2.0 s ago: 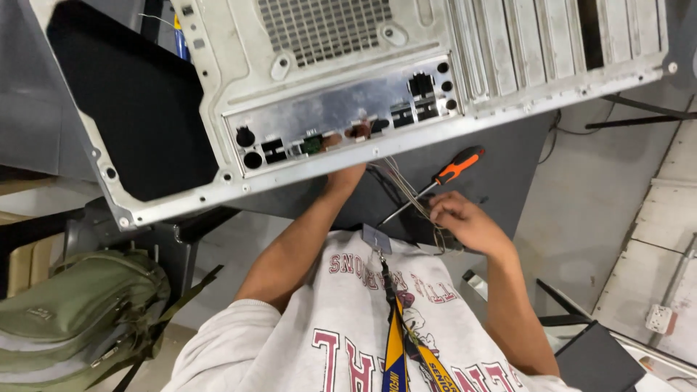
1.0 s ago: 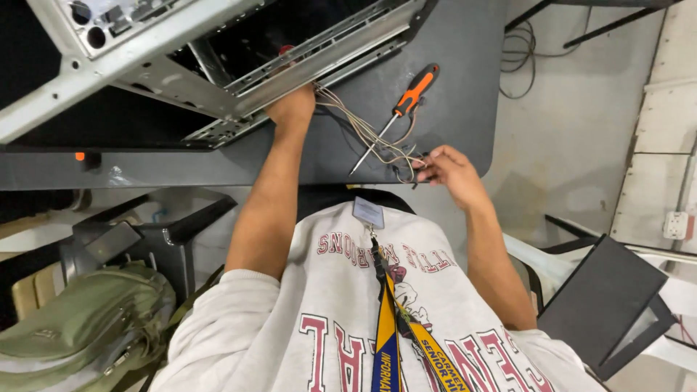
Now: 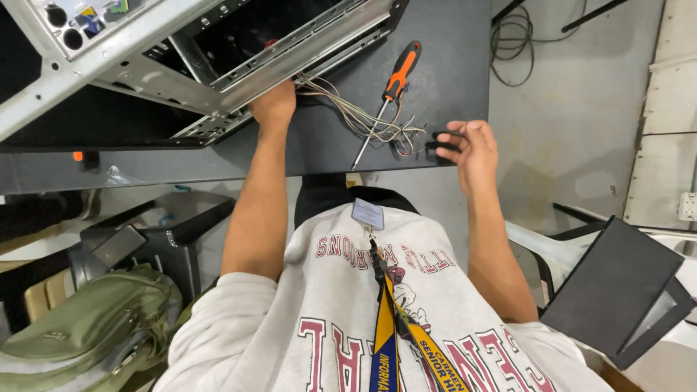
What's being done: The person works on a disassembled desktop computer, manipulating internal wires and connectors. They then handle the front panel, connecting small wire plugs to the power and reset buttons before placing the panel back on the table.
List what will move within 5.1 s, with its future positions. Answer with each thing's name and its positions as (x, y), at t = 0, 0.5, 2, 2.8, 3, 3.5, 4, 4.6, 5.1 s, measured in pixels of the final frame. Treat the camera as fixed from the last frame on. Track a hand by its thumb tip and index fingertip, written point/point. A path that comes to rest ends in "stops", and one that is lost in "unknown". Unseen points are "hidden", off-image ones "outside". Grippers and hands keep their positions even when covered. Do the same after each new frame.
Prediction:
bundle of thin front-panel wires: (365, 120) (386, 108) (343, 94) (331, 127) (341, 126) (341, 121) (342, 122) (350, 130) (340, 121)
left hand: (279, 69)/(269, 56) (277, 66)/(268, 54) (280, 65)/(281, 85) (239, 98)/(257, 94) (236, 64)/(263, 65) (301, 106)/(267, 92) (313, 96)/(315, 85) (324, 95)/(332, 87) (285, 99)/(298, 113)
right hand: (470, 126)/(466, 131) (486, 141)/(484, 145) (362, 82)/(366, 92) (331, 121)/(336, 127) (334, 127)/(338, 131) (332, 130)/(337, 134) (333, 135)/(338, 137) stops

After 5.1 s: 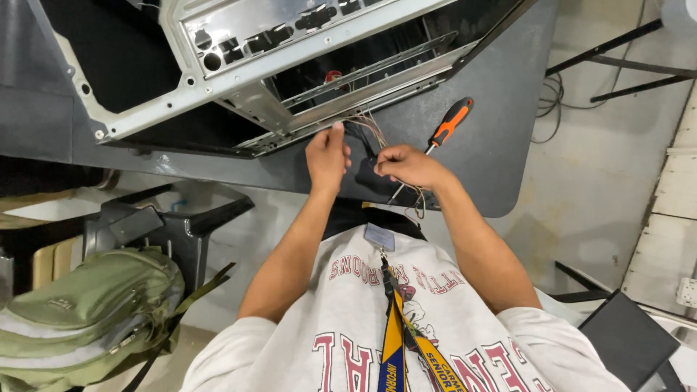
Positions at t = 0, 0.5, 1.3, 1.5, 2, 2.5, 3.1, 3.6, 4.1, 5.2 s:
bundle of thin front-panel wires: (386, 158) (385, 155) (381, 160) (381, 158) (375, 167) (373, 166) stops
left hand: (339, 128)/(347, 142) (318, 116)/(324, 116) (377, 136)/(384, 149) (378, 137)/(388, 138) (378, 143)/(379, 141) (375, 144)/(373, 135) stops
right hand: (377, 171)/(378, 174) (379, 174)/(379, 177) (376, 171)/(380, 175) (374, 167)/(378, 173) (389, 137)/(392, 136) (377, 138)/(378, 142) (376, 138)/(375, 140) (374, 132)/(377, 140) (384, 133)/(380, 141) (374, 137)/(379, 142)

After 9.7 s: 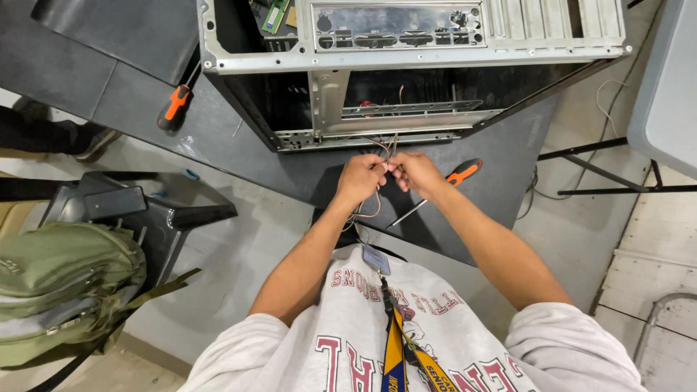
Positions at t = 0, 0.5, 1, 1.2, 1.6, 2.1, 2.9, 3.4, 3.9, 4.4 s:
bundle of thin front-panel wires: (378, 181) (376, 181) (377, 182) (378, 181) (379, 181) (378, 188) (377, 183) (377, 182) (378, 186) (379, 198)
left hand: (382, 167)/(385, 163) (382, 167)/(383, 163) (383, 169)/(385, 164) (382, 169)/(383, 165) (380, 169)/(383, 166) (381, 171)/(384, 166) (384, 171)/(387, 165) (382, 168)/(386, 164) (386, 171)/(378, 160) (360, 170)/(337, 154)
right hand: (390, 159)/(391, 168) (393, 165)/(399, 163) (391, 161)/(391, 169) (393, 165)/(395, 171) (390, 165)/(392, 168) (400, 169)/(395, 164) (393, 166)/(396, 165) (388, 162)/(391, 162) (400, 167)/(392, 168) (443, 161)/(433, 171)

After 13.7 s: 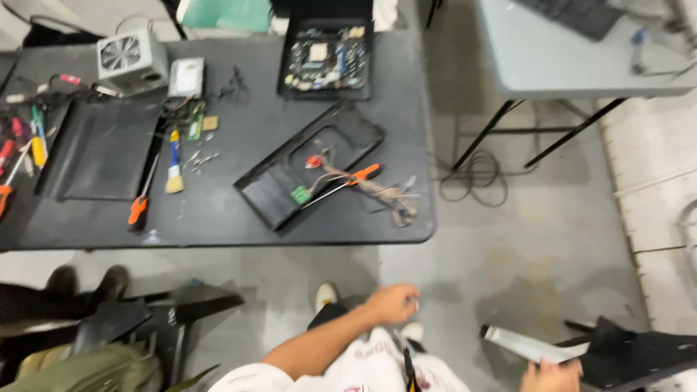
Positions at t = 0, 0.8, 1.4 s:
bundle of thin front-panel wires: (376, 193) (376, 193) (375, 214)
black plastic front panel: (308, 166) (308, 166) (302, 183)
left hand: (415, 305)/(418, 296) (247, 153)/(245, 146) (269, 158)/(263, 155)

